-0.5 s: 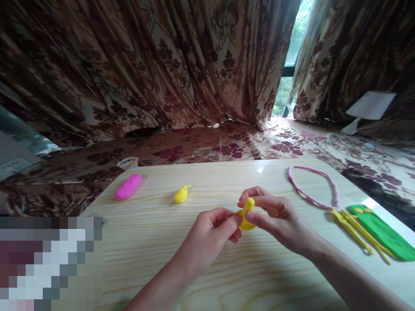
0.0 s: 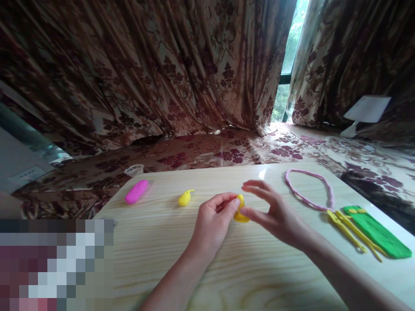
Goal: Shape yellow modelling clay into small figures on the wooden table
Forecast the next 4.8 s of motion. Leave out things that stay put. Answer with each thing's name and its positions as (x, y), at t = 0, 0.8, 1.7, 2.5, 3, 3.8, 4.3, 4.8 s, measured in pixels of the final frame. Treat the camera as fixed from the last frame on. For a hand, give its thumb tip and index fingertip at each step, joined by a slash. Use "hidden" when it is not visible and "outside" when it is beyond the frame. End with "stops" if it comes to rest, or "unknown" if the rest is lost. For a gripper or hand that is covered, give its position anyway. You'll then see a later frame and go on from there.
yellow clay figure with round base: (241, 211) hidden hidden (247, 223) (248, 223) (248, 223) (250, 222) (253, 225)
left hand: (241, 201)/(242, 197) (228, 178)/(266, 173) (235, 188)/(261, 180) (243, 216)/(247, 215) (247, 215)/(250, 216) (248, 215)/(252, 216) (250, 220)/(257, 215) (253, 225)/(259, 219)
right hand: (245, 202)/(241, 188) (244, 158)/(246, 138) (243, 165)/(243, 148) (253, 219)/(247, 209) (248, 224)/(246, 223) (252, 225)/(249, 224) (256, 220)/(246, 212) (253, 217)/(246, 215)

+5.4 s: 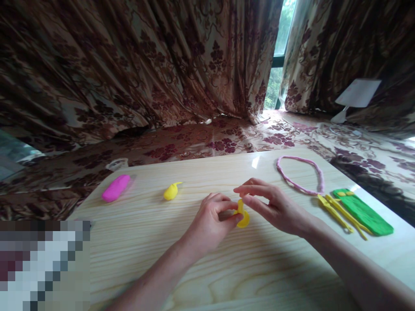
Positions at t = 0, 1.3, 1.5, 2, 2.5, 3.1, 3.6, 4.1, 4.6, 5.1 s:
yellow clay figure with round base: (243, 216) (225, 211) (226, 211) (225, 209) (225, 210) (225, 206) (228, 206) (232, 219) (216, 236) (245, 251)
left hand: (242, 216)/(245, 213) (230, 215)/(229, 211) (230, 215)/(229, 210) (232, 216)/(229, 206) (232, 213)/(231, 211) (196, 173)/(216, 174) unknown
right hand: (245, 200)/(234, 196) (228, 208)/(220, 209) (229, 206)/(222, 206) (230, 208)/(223, 200) (227, 202)/(221, 203) (244, 171)/(228, 174) (228, 143)/(227, 133) (230, 152)/(229, 137) (228, 154)/(225, 140) (247, 172)/(237, 166)

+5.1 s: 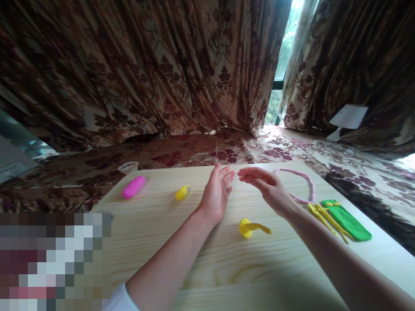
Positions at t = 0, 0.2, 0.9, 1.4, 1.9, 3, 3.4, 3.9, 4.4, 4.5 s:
yellow clay figure with round base: (250, 228) (250, 228) (221, 202) (220, 201) (220, 202) stops
left hand: (221, 168)/(234, 168) (240, 211)/(245, 204) (225, 208)/(225, 205) (224, 209)/(226, 207) (224, 210)/(224, 207) (222, 208)/(224, 207) (221, 209)/(223, 208) (222, 208)/(223, 205) (221, 208)/(223, 209) (221, 208)/(223, 209)
right hand: (249, 178)/(242, 173) (274, 221)/(261, 205) (225, 203)/(220, 202) (226, 194)/(222, 197) (227, 192)/(222, 188) (228, 207)/(227, 212) stops

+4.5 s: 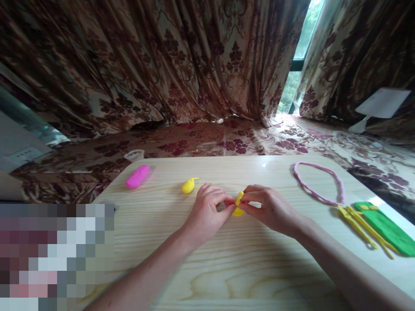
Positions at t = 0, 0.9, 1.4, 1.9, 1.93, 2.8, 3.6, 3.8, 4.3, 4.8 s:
left hand: (235, 206)/(237, 207) (233, 206)/(237, 202) (236, 204)/(237, 205) (234, 204)/(238, 206) (234, 204)/(237, 205) (231, 206)/(236, 204) (233, 206)/(236, 206) (231, 202)/(235, 193) (233, 198)/(233, 192) (234, 198)/(236, 194)
right hand: (243, 205)/(239, 209) (245, 205)/(240, 207) (243, 204)/(238, 209) (243, 205)/(240, 210) (243, 205)/(240, 210) (246, 206)/(237, 204) (241, 208)/(240, 206) (243, 207)/(240, 206) (242, 203)/(239, 199) (243, 202)/(236, 196)

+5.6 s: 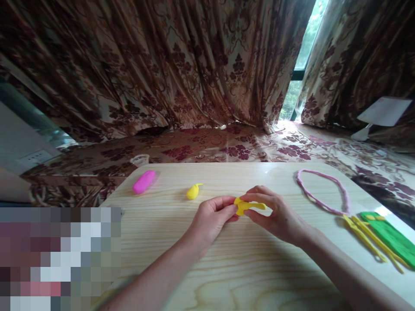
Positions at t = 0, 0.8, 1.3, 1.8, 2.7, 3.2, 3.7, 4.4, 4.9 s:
yellow clay figure with round base: (244, 206) (243, 208) (245, 212) (247, 214) (246, 215) (250, 218) (248, 209) (241, 205) (237, 210)
left hand: (241, 206)/(243, 202) (240, 214)/(245, 208) (242, 212)/(247, 208) (247, 208)/(252, 208) unknown
right hand: (248, 211)/(239, 201) (247, 216)/(246, 216) (251, 210)/(244, 199) (251, 204)/(243, 202) (259, 152)/(253, 144) (255, 161)/(250, 151) (258, 158)/(252, 151) (246, 207)/(242, 199) (239, 213)/(236, 208)

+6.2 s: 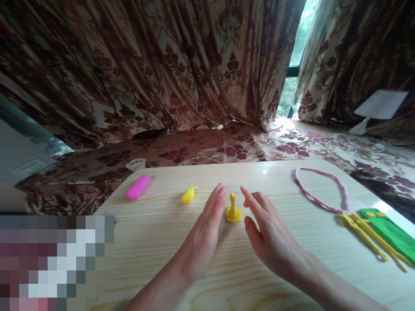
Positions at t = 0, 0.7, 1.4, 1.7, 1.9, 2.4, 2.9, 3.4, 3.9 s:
yellow clay figure with round base: (233, 211) (236, 212) (237, 222) (237, 218) (237, 217) (240, 220) (240, 216) stops
left hand: (221, 201)/(227, 187) (225, 207)/(232, 193) (226, 205)/(231, 191) (227, 205)/(234, 191) (227, 204)/(234, 190) (226, 198)/(236, 193) (225, 195)/(238, 189) (231, 192)/(241, 185) (224, 200)/(239, 194)
right hand: (252, 222)/(239, 190) (248, 232)/(233, 197) (247, 231)/(232, 197) (250, 233)/(234, 198) (250, 234)/(233, 199) (252, 227)/(238, 194) (253, 232)/(237, 196) (253, 221)/(240, 192) (246, 207)/(242, 208)

